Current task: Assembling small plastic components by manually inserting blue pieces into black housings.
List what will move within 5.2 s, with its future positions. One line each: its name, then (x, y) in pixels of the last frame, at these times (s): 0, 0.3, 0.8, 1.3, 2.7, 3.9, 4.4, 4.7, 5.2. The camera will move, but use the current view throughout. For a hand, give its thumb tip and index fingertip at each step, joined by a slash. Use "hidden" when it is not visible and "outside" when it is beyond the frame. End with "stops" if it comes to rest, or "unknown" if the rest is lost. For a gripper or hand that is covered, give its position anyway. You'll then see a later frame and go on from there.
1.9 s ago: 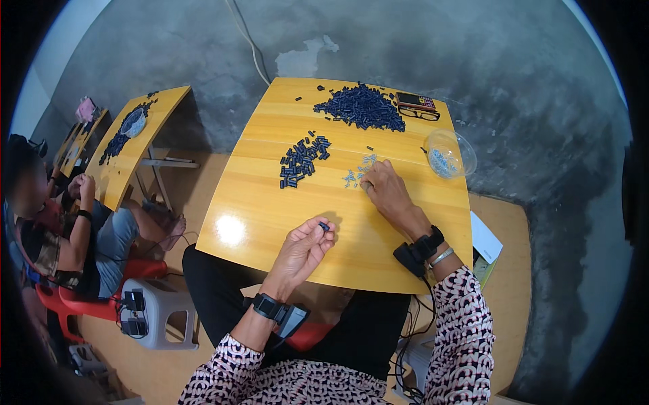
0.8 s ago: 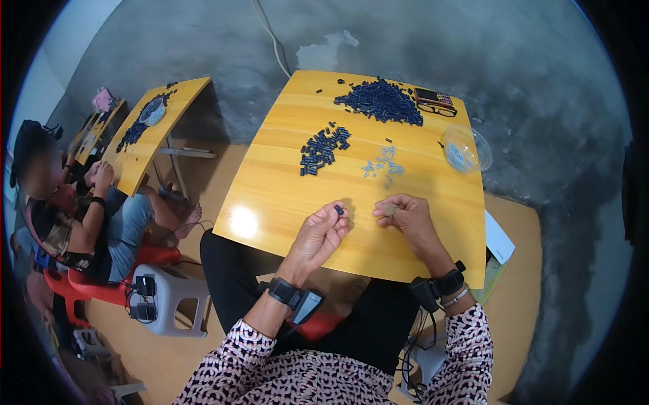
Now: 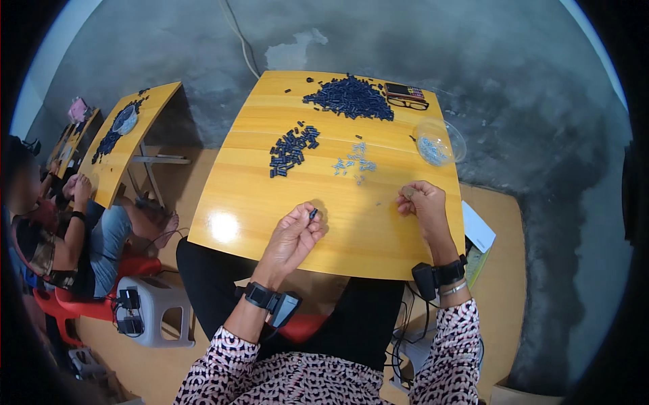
left hand: (305, 211)/(310, 209) (305, 213)/(313, 206) (306, 212)/(314, 206) (305, 211)/(314, 206) (307, 214)/(317, 210) (309, 216)/(319, 212) (311, 217)/(321, 213) stops
right hand: (402, 189)/(401, 192) (380, 202)/(380, 205) (363, 173)/(361, 176) (371, 197)/(371, 196) (328, 218)/(324, 216) stops

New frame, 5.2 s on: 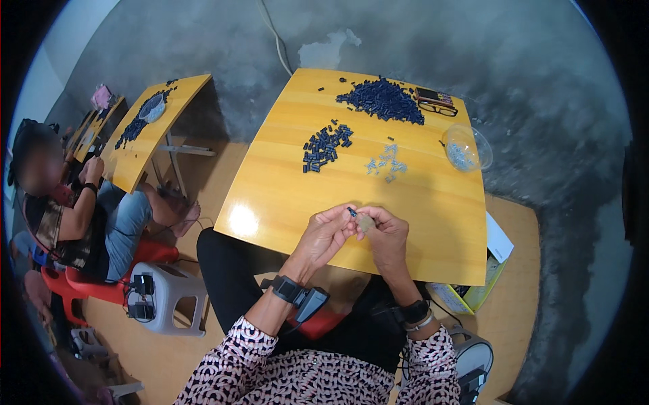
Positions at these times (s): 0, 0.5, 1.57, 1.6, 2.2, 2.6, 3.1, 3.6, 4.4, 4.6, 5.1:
small dark plastic insert: (390, 139) (390, 139) hidden hidden (393, 158) (359, 215) stops
right hand: (360, 217)/(356, 212) (355, 212)/(359, 211) (396, 138)/(397, 141) (395, 138)/(396, 141) (400, 163)/(398, 161) (364, 220)/(365, 214) (361, 225)/(363, 217) stops

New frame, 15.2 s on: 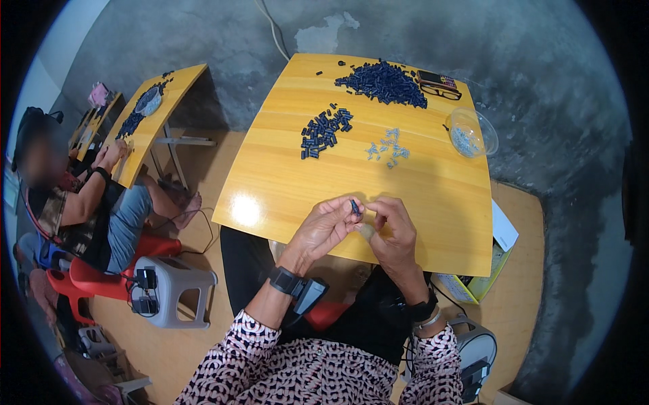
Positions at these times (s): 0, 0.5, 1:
right hand: (362, 224)/(369, 208) (356, 226)/(363, 202) (355, 224)/(355, 201)

